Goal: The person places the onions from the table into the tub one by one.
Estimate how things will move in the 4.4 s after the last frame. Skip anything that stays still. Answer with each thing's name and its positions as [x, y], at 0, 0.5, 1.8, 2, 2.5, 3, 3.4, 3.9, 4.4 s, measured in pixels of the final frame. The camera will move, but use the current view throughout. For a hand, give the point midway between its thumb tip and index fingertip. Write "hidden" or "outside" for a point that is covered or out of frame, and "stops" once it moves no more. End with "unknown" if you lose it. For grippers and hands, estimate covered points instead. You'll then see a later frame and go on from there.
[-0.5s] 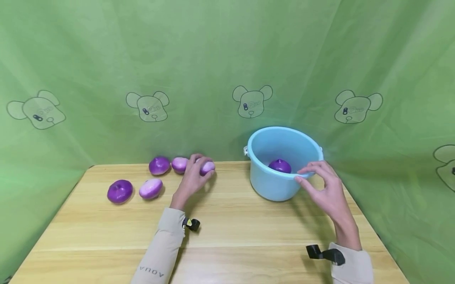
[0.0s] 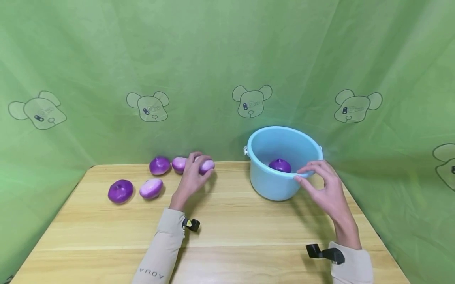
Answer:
pale purple onion: [205, 166] [204, 163] [202, 160] [202, 158] [201, 156] [201, 154] [201, 152] stops
left hand: [223, 164] [222, 162] [220, 158] [221, 157] [221, 155] [220, 153] stops

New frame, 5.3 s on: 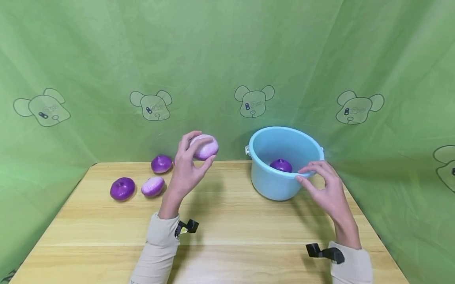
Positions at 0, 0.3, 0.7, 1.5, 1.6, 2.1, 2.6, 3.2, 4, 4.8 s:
pale purple onion: [205, 148] [206, 148] [208, 148] [217, 152] [218, 152] [224, 155] [228, 155] [234, 154] [244, 153] [258, 152]
left hand: [224, 149] [226, 149] [227, 150] [237, 153] [238, 154] [244, 157] [248, 157] [254, 157] [264, 156] [277, 156]

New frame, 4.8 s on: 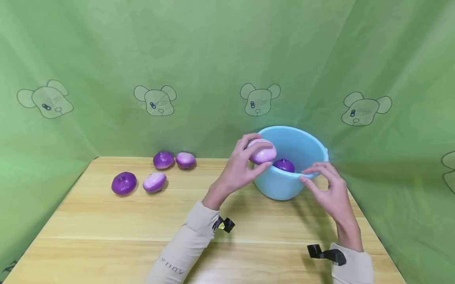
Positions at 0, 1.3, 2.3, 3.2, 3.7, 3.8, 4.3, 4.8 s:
pale purple onion: [262, 151] [276, 152] [279, 154] [281, 156] [281, 156] [281, 156] [281, 157] hidden
left hand: [281, 156] [295, 157] [298, 158] stops

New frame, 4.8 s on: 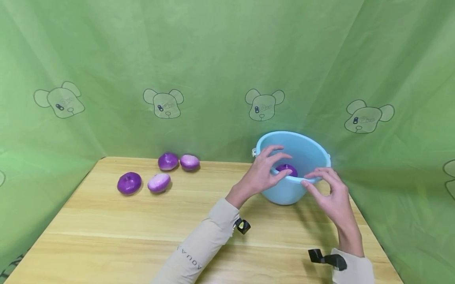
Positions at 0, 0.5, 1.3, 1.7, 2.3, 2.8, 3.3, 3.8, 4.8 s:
left hand: [301, 165] [300, 167] [288, 174] [280, 178] [272, 177] [261, 171] [248, 166] [236, 161] [225, 160]

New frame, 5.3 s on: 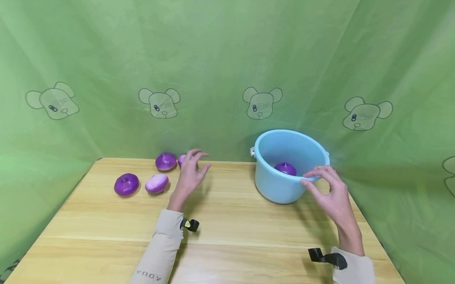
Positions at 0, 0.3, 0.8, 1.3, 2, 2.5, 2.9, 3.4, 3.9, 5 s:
left hand: [220, 160] [218, 160] [213, 159] [212, 160] [211, 162] stops

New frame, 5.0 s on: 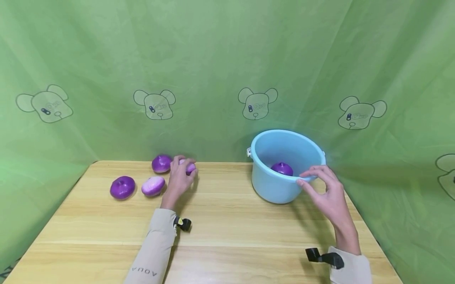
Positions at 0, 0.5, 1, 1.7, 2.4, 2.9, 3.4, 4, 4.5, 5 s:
pale purple onion: [186, 167] [186, 167] [187, 166] [186, 164] [185, 161] [184, 158] [183, 157] [181, 154] stops
left hand: [207, 166] [207, 166] [208, 165] [208, 163] [207, 160] [206, 158] [205, 156] [204, 154] stops

